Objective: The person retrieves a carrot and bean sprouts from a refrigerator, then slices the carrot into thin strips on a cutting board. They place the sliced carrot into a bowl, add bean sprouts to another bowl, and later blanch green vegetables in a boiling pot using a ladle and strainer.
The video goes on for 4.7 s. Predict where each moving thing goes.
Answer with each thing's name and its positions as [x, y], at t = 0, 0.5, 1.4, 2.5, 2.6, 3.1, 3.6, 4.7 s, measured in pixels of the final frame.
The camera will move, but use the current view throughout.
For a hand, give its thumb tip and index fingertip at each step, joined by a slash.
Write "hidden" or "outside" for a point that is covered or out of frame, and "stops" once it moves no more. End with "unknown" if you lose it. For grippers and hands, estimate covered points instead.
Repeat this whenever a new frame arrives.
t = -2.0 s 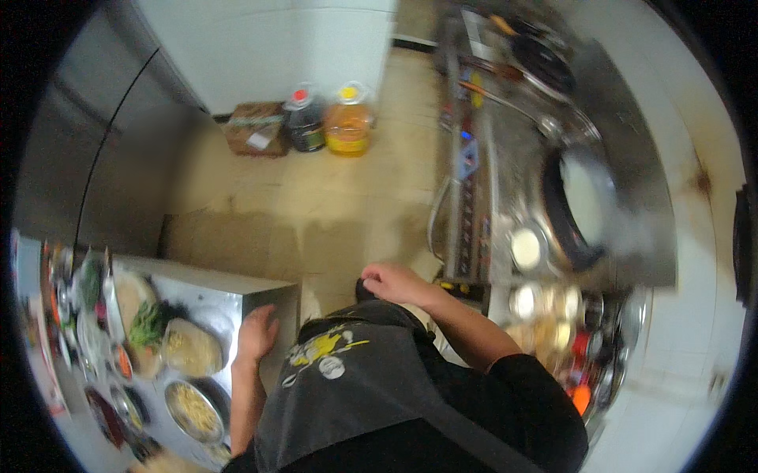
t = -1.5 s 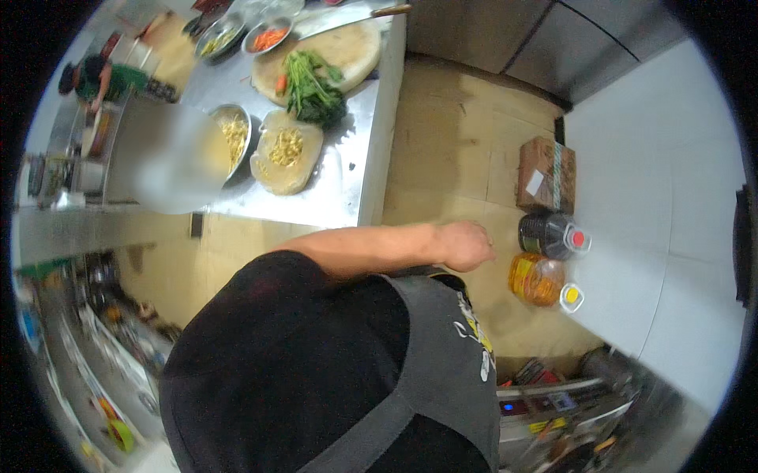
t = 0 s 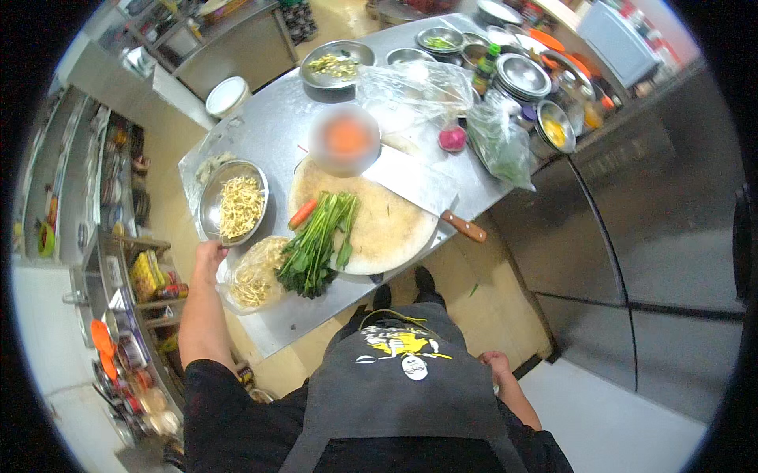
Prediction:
steel bowl of bean sprouts: [237, 205] [233, 217] [281, 134] [283, 134] [283, 134] [283, 134] [283, 134] hidden
empty steel basin: hidden hidden [231, 216] [187, 256] [196, 294] [339, 459] outside outside
left hand: [220, 241]/[222, 240] [216, 258]/[214, 259] [256, 149]/[258, 144] [201, 302]/[196, 297] [218, 335]/[212, 330] [366, 461]/[362, 459] outside outside
right hand: [486, 351]/[484, 358] [509, 273]/[509, 276] [502, 291]/[501, 297] [470, 274]/[470, 279] [456, 259]/[458, 264] [314, 291]/[323, 290] [302, 430]/[306, 426] outside

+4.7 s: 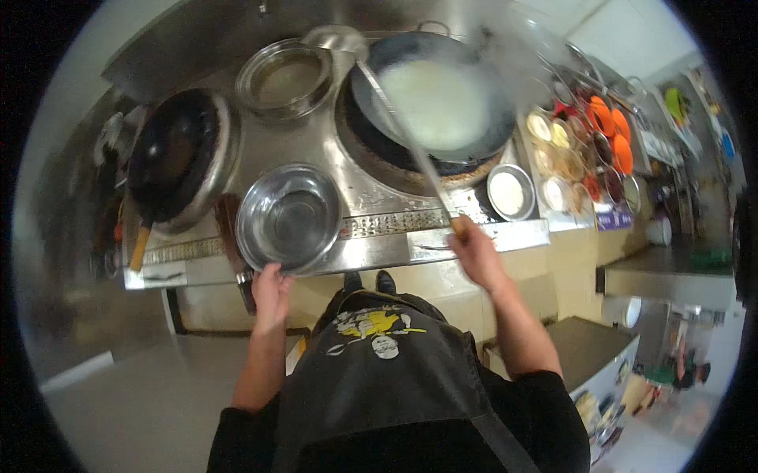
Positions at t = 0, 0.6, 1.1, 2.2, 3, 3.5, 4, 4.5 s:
empty steel basin: [289, 219] [285, 175] [246, 141] [282, 75] [271, 128] [300, 172] [302, 163] [302, 163]
long steel ladle with wooden grip: [400, 124] [498, 151] [473, 155] [523, 157] [522, 150] [527, 169] [495, 146] [476, 156]
left hand: [274, 269]/[273, 264] [274, 212]/[274, 210] [238, 178]/[220, 173] [258, 93]/[258, 90] [265, 167]/[267, 162] [285, 206]/[287, 204] [284, 246]/[277, 235] [320, 344]/[314, 342]
right hand: [450, 245]/[454, 232] [549, 212]/[550, 199] [511, 205]/[498, 204] [523, 267]/[524, 258] [550, 244]/[544, 231] [546, 264]/[542, 251] [551, 215]/[550, 193] [512, 196]/[497, 194]

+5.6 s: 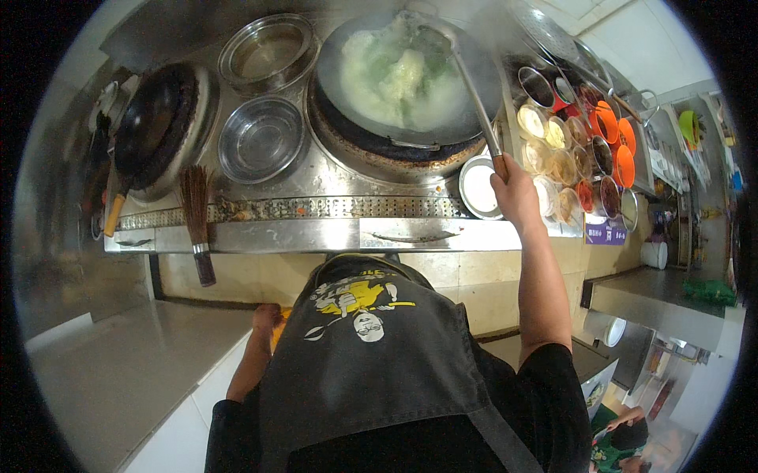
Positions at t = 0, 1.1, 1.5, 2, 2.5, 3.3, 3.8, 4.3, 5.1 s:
long steel ladle with wooden grip: [474, 95] [468, 140] [472, 96] [448, 141] [502, 116] [315, 78] [143, 158] stops
steel sieve with wire loop handle: hidden hidden hidden hidden hidden hidden hidden [561, 53] [591, 69]
left hand: [278, 310]/[274, 313] [283, 311]/[278, 310] [281, 317]/[276, 316] [277, 313]/[274, 315] [276, 302]/[276, 303] [299, 251]/[295, 219] [149, 211]/[148, 211] [128, 239]/[131, 239] [580, 114]/[578, 117]
right hand: [495, 177]/[501, 159] [544, 229]/[540, 205] [493, 175]/[497, 164] [501, 194]/[473, 186] [489, 228]/[499, 207] [369, 229]/[367, 194] [424, 261]/[424, 249] [577, 191]/[574, 182] [630, 112]/[615, 106]

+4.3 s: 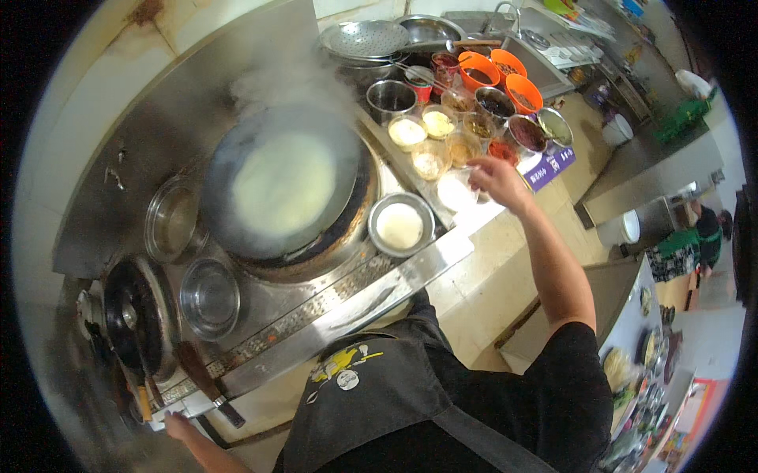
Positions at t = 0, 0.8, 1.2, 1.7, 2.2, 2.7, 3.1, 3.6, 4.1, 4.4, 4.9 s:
long steel ladle with wooden grip: [140, 352] [140, 352] [140, 352] [140, 352] [140, 352] [140, 352] [140, 352] [135, 354] [114, 369] [135, 385] [133, 373]
large mesh strainer with wooden handle: [409, 47] [424, 45] [425, 27] [419, 38] outside outside [267, 103] [134, 231] [80, 199] [100, 243] [120, 235]
perforated steel skimmer: [367, 39] [367, 39] [377, 15] [380, 30] [381, 33] [363, 47] stops
steel sieve with wire loop handle: [370, 59] [412, 44] [411, 35] [398, 42] [408, 39] [408, 39] hidden hidden hidden hidden hidden
left hand: [163, 411]/[166, 410] [443, 89]/[446, 93] [437, 84]/[438, 82] [416, 95]/[420, 99] [421, 59]/[424, 66] [453, 136]/[454, 137] [344, 316]/[337, 308] [153, 383]/[157, 377] [176, 403]/[156, 394] [191, 409]/[173, 397] [168, 393]/[162, 387]
right hand: [475, 174]/[468, 166] [485, 46]/[469, 52] [482, 42]/[467, 44] [466, 65]/[452, 61] [465, 65]/[454, 57] [504, 109]/[490, 95] [416, 253]/[404, 242] [284, 322]/[275, 306] [168, 301]/[155, 280] [161, 325]/[152, 308] [212, 335]/[208, 316]

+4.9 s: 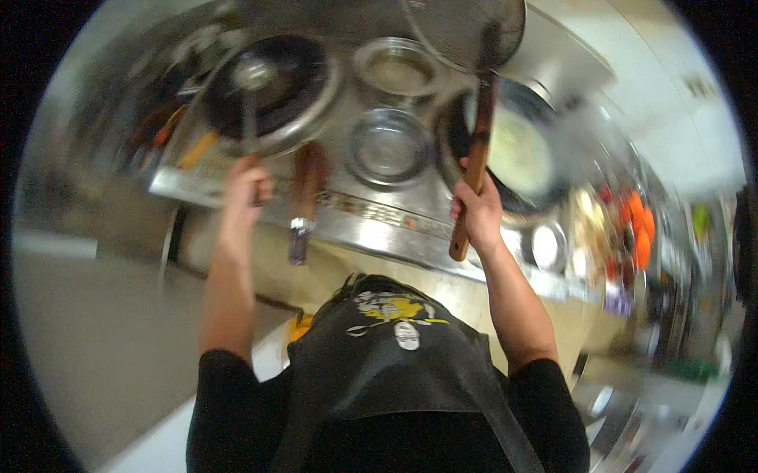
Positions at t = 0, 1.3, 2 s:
long steel ladle with wooden grip: [250, 118] [287, 103] [287, 103]
large mesh strainer with wooden handle: [480, 41] [548, 154] [574, 129]
left hand: [261, 174]/[255, 163] [317, 331]/[317, 331] [331, 303]/[330, 311]
right hand: [454, 178]/[455, 162] [560, 219]/[557, 221] [583, 238]/[585, 223]

